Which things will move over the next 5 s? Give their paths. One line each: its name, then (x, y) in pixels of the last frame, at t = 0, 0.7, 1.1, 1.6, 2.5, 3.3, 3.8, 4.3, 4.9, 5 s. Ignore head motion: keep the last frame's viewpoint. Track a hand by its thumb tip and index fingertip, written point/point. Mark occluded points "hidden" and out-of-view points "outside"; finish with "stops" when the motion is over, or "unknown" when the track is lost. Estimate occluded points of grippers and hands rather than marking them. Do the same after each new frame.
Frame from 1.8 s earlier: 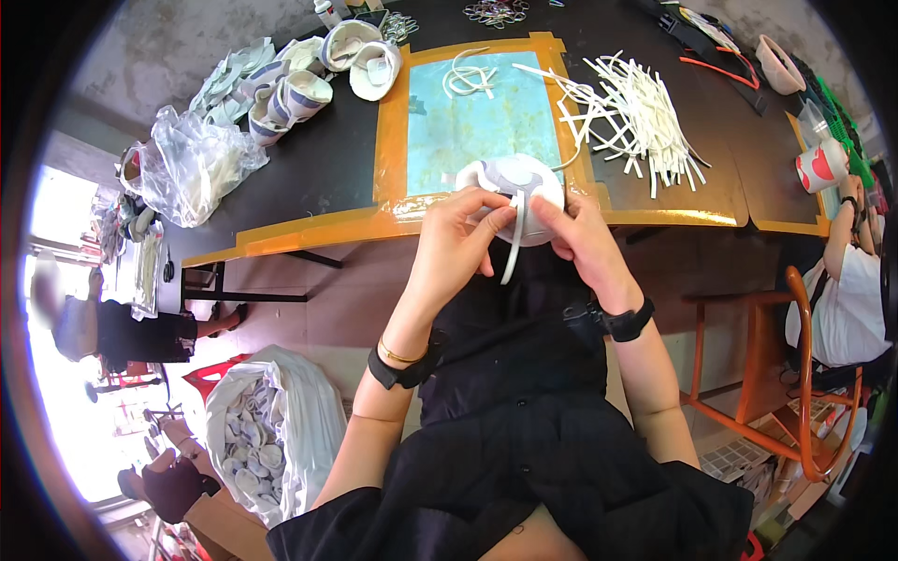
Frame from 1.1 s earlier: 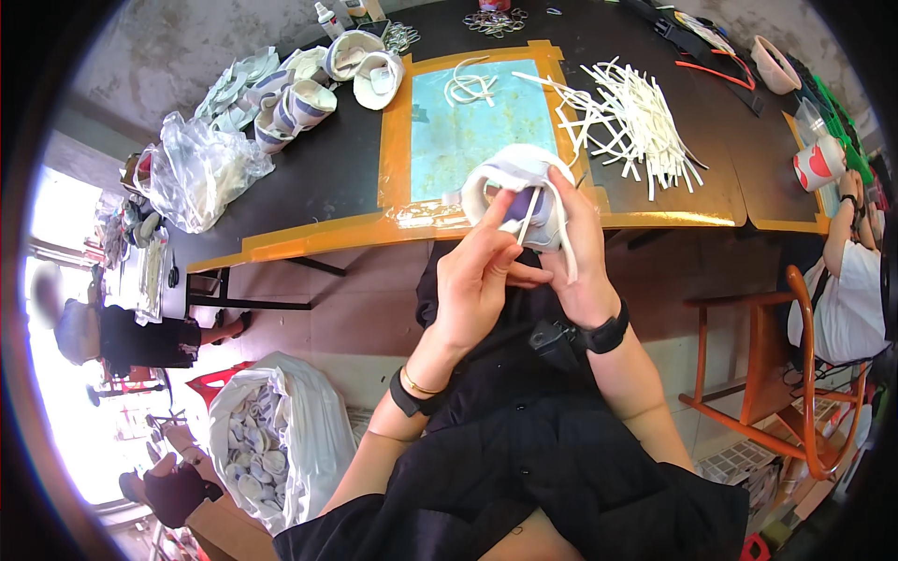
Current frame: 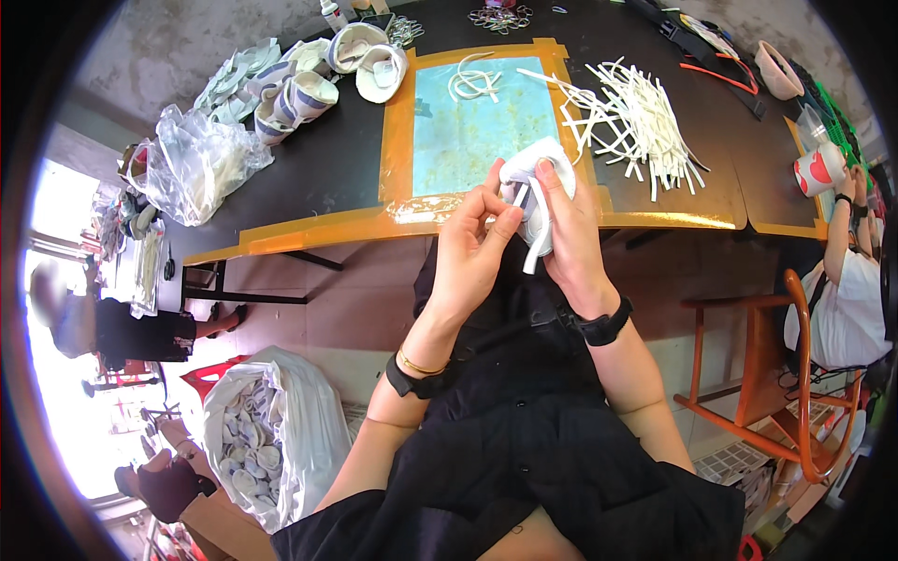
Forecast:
small white and lavender shoe with laces: (537, 182) (546, 169) (553, 169) (554, 171) (544, 182) (533, 186) (489, 164) (487, 165) (487, 155) (491, 158)
left hand: (518, 215)/(513, 220) (496, 191)/(503, 204) (507, 194)/(527, 226) (522, 220)/(522, 223) (500, 204)/(513, 216) (516, 198)/(526, 207) (496, 182)/(492, 174) (497, 178)/(496, 171) (492, 169)/(500, 164) (504, 189)/(500, 180)
right hand: (546, 162)/(527, 160) (566, 147)/(542, 141) (581, 146)/(552, 141) (576, 149)/(552, 142) (574, 151)/(545, 148) (531, 191)/(523, 186) (519, 179)/(524, 178) (515, 178)/(518, 187) (523, 169)/(524, 188) (543, 160)/(540, 180)

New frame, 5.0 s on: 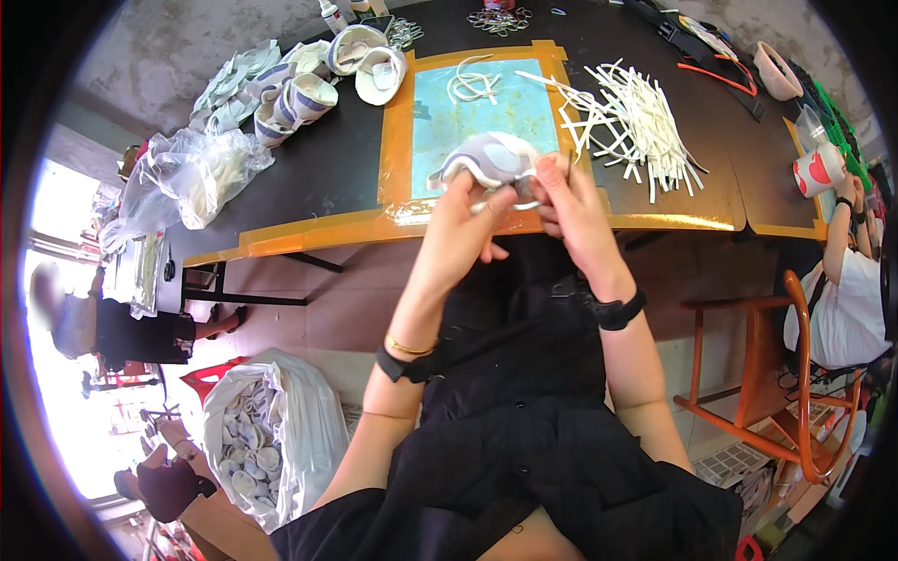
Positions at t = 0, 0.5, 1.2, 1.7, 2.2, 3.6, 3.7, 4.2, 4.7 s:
small white and lavender shoe with laces: (490, 160) (478, 187) stops
green-handled lacing awl: hidden hidden (531, 218) (507, 221) (507, 222) (553, 220) (535, 216) (529, 205) (536, 186)
left hand: (502, 192)/(499, 182) (481, 209)/(480, 200) (483, 209)/(480, 196) stops
right hand: (541, 162)/(539, 183) (617, 155)/(614, 163) (507, 207)/(510, 195) (512, 228)/(514, 225) (510, 226)/(500, 235) (523, 217)/(523, 217) (507, 214)/(507, 212) (497, 207)/(496, 214) (508, 186)/(504, 186)

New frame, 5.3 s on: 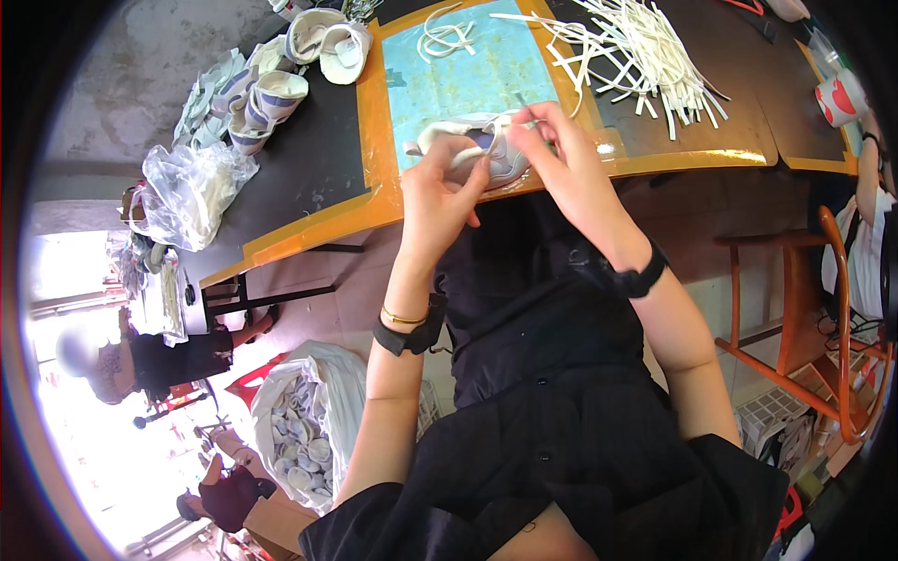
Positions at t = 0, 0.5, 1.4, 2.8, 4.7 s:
small white and lavender shoe with laces: (477, 147) (478, 145) (472, 143) (477, 141) (509, 139)
green-handled lacing awl: (537, 128) (530, 179) (501, 167) hidden (610, 167)
left hand: (486, 162)/(477, 153) (487, 164)/(476, 155) (484, 175)/(474, 166) (489, 177)/(479, 165) (503, 212)/(494, 193)
right hand: (514, 137)/(510, 136) (520, 180)/(523, 172) (507, 171)/(508, 171) (567, 182)/(563, 177) (564, 188)/(572, 152)

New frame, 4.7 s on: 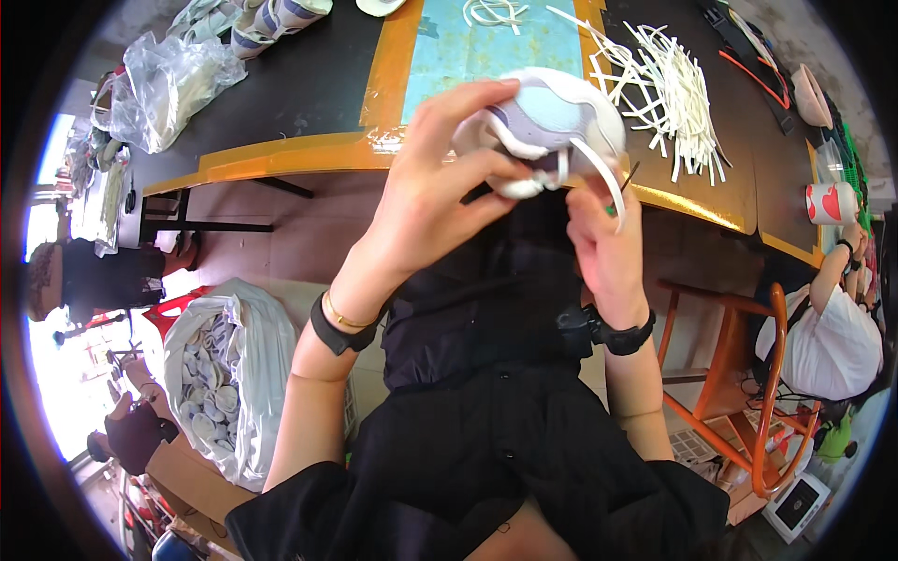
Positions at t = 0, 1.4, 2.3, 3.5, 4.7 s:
small white and lavender shoe with laces: (547, 126) (507, 128) (511, 140) stops
green-handled lacing awl: (623, 187) hidden (583, 188) (592, 173) (602, 151)
left hand: (512, 194)/(515, 172) (476, 173)/(472, 159) (486, 163)/(488, 135) (507, 164)/(501, 152) (509, 165)/(506, 150)
right hand: (574, 190)/(589, 160) (524, 182)/(509, 165) (553, 170)/(552, 174) (568, 163)/(547, 177) (560, 146)/(563, 138)

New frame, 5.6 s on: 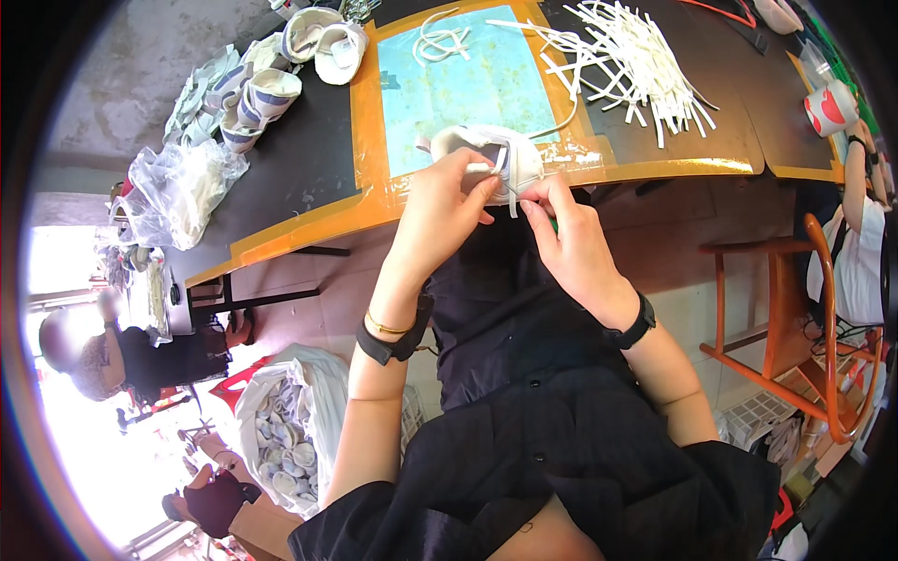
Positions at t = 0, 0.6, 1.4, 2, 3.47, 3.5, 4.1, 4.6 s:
green-handled lacing awl: (546, 215) (542, 199) (538, 179) (551, 152) (521, 180) (521, 180) (534, 192) (514, 184)
left hand: (496, 185)/(488, 169) (494, 184)/(485, 171) (495, 183)/(488, 168) (499, 189)/(490, 170) (501, 183)/(489, 176) (501, 183)/(488, 177) (496, 192)/(486, 188) (496, 198)/(487, 194)
right hand: (528, 203)/(536, 194) (503, 182)/(514, 173) (515, 180)/(524, 172) (520, 160)/(518, 154) (527, 192)/(531, 190) (526, 193)/(530, 190) (511, 184)/(514, 178) (513, 190)/(519, 192)

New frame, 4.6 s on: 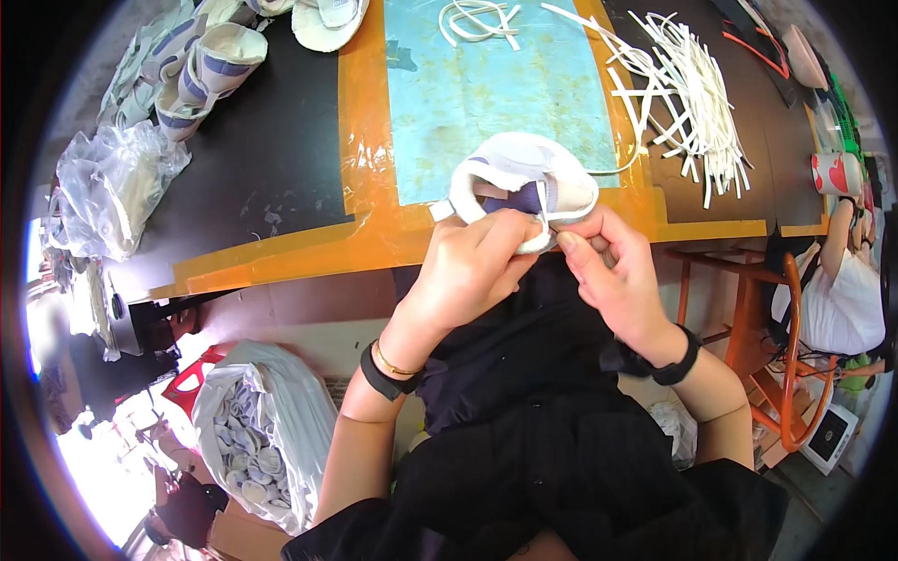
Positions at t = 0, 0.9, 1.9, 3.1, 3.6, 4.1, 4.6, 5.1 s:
small white and lavender shoe with laces: (523, 184) (537, 190) (575, 269) (583, 307) (600, 281) (603, 286) (592, 313) (511, 213)
green-handled lacing awl: (564, 236) hidden (611, 313) (631, 337) (642, 316) (651, 323) (652, 311) (665, 260)
left hand: (534, 243)/(525, 239) (543, 232)/(531, 224) (560, 288)/(541, 273) (563, 322)/(554, 285) (550, 296)/(561, 283) (503, 253)/(495, 250) (496, 245)/(520, 228) (466, 217)/(480, 176)
right hand: (564, 244)/(568, 246) (568, 248)/(571, 240) (565, 311)/(581, 300) (584, 352)/(600, 337) (597, 317)/(609, 311) (603, 322)/(610, 310) (629, 316)/(602, 291) (645, 260)/(628, 261)

